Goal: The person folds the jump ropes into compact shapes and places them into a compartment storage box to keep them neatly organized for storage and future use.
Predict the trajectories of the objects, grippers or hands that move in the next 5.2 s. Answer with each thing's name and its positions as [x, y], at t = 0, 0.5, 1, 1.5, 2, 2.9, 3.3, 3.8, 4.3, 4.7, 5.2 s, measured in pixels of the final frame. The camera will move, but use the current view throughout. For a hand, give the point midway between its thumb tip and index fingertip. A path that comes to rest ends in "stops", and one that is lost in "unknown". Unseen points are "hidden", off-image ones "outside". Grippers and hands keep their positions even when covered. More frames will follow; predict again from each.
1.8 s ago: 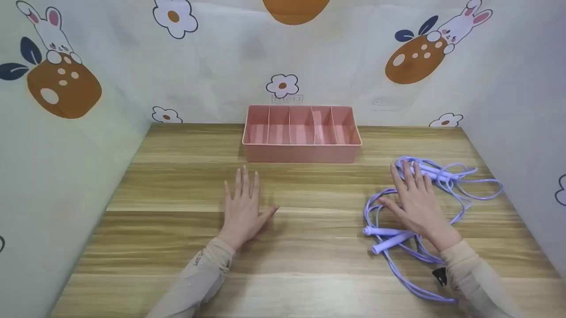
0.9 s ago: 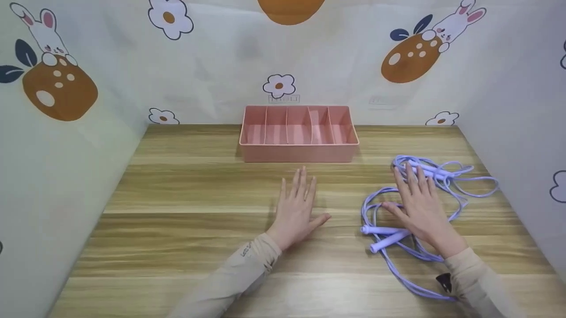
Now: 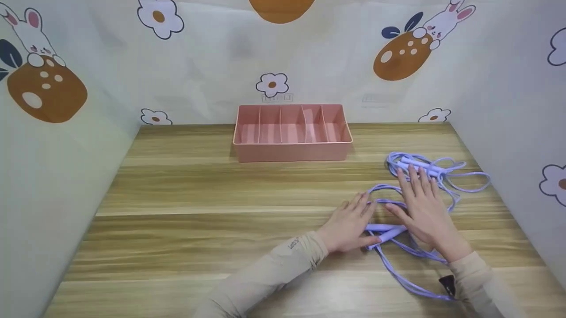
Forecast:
purple jump rope: [391, 232] [394, 233] [397, 233] [397, 231] [395, 231] [384, 205] [377, 193] [368, 180] [349, 162] [337, 163] [339, 163]
left hand: [375, 222] [387, 239] [387, 248] [380, 238] [375, 233] [361, 209] [357, 200] [356, 188] [344, 171] [334, 167] [333, 171]

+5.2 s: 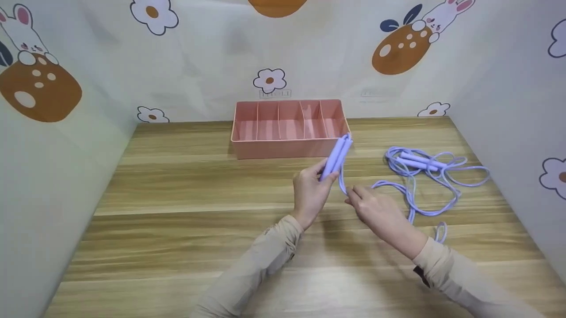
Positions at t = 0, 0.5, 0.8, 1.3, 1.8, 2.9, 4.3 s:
purple jump rope: [338, 159] [347, 170] [357, 181] [366, 208] [368, 204] [326, 159] [333, 171]
left hand: [332, 168] [336, 179] [338, 187] [346, 201] [346, 198] [313, 166] [311, 173]
right hand: [343, 196] [351, 207] [350, 204] [355, 201] [352, 186] [335, 202] [338, 215]

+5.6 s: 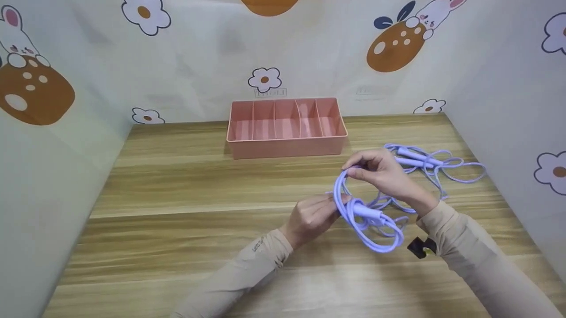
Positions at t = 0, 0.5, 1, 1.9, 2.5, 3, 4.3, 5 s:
purple jump rope: [363, 212] [357, 201] [328, 167] [318, 163] [330, 175] [336, 190] [335, 184] [311, 159]
left hand: [342, 205] [337, 196] [314, 175] [304, 170] [311, 181] [322, 192] [321, 191] [306, 165]
right hand: [341, 175] [338, 177] [329, 193] [326, 212] [331, 211] [333, 209] unknown

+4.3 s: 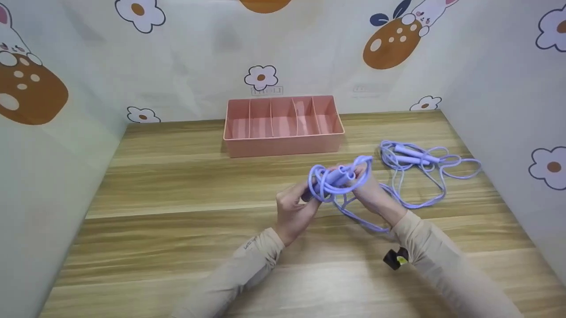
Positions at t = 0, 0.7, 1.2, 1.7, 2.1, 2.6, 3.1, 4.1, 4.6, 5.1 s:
purple jump rope: [333, 181] [309, 157] [301, 152] [290, 147] [284, 144] [293, 146] [314, 164] [338, 208] [346, 215] [349, 208]
left hand: [319, 189] [304, 163] [299, 158] [288, 153] [281, 150] [282, 155] [297, 176] [323, 204] [325, 213] [324, 205]

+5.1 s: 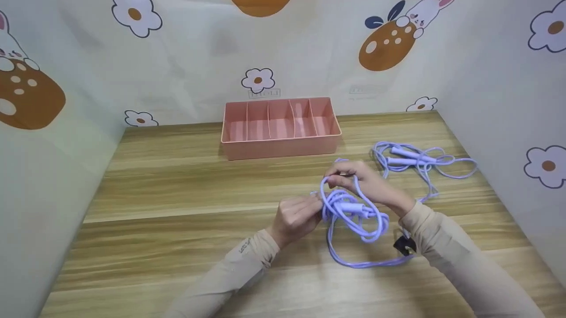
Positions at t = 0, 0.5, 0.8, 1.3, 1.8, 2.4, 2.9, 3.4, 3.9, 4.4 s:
purple jump rope: [346, 208] [325, 174] [300, 152] [284, 145] [277, 146] [306, 168] [336, 210] [351, 224] [356, 220] [339, 178]
left hand: [321, 206] [312, 183] [296, 162] [278, 156] [270, 159] [288, 179] [317, 208] [331, 224] [332, 217] [317, 188]
right hand: [323, 184] [315, 189] [305, 194] [315, 209] [329, 215] [345, 200] [354, 178] [352, 171] [342, 171] [331, 183]

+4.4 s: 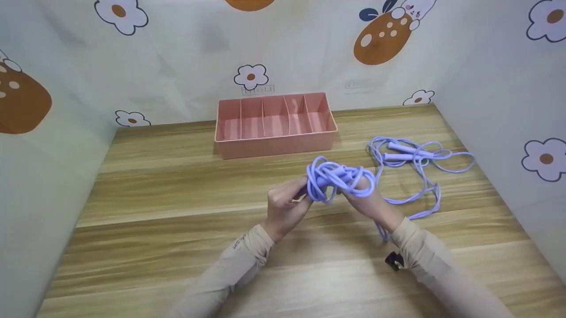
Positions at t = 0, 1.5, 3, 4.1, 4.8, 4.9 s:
purple jump rope: [334, 178] [289, 150] [320, 170] [359, 223] [365, 225] [364, 222]
purple jump rope: [410, 155] [410, 155] [405, 213] [404, 194] [396, 186] [395, 186]
left hand: [312, 188] [277, 160] [302, 176] [335, 219] [335, 219] [334, 215]
right hand: [326, 182] [333, 203] [346, 174] [339, 170] [330, 164] [327, 164]

